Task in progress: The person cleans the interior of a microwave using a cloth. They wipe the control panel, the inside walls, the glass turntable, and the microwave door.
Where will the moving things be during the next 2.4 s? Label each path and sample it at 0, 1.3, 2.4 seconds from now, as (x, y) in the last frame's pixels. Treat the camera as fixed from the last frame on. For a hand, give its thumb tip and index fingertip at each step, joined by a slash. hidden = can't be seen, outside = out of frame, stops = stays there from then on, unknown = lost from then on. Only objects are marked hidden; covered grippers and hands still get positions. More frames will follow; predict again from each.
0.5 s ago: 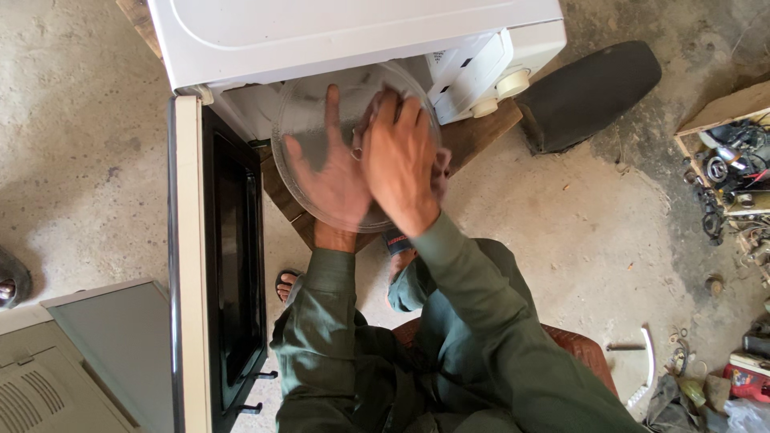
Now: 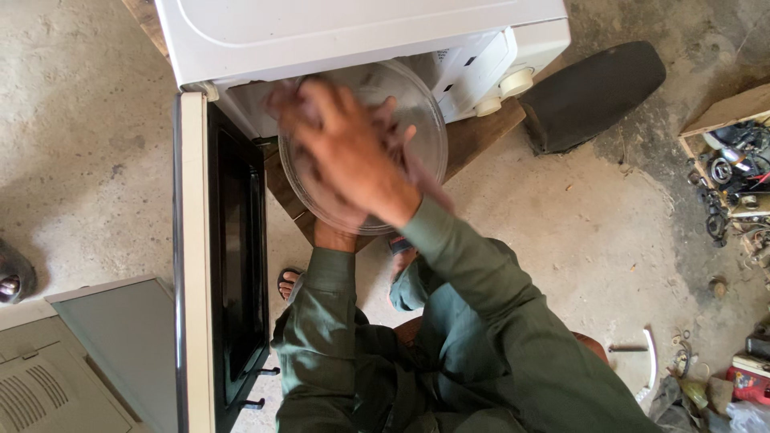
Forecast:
round glass turntable plate: (362, 146) (344, 144) (333, 143)
mauve cleaning cloth: (340, 142) (378, 191) (381, 190)
left hand: (292, 135)/(336, 92) (271, 142)/(321, 91) (256, 149)/(305, 93)
right hand: (298, 140)/(269, 106) (348, 221)/(339, 216) (364, 208)/(353, 214)

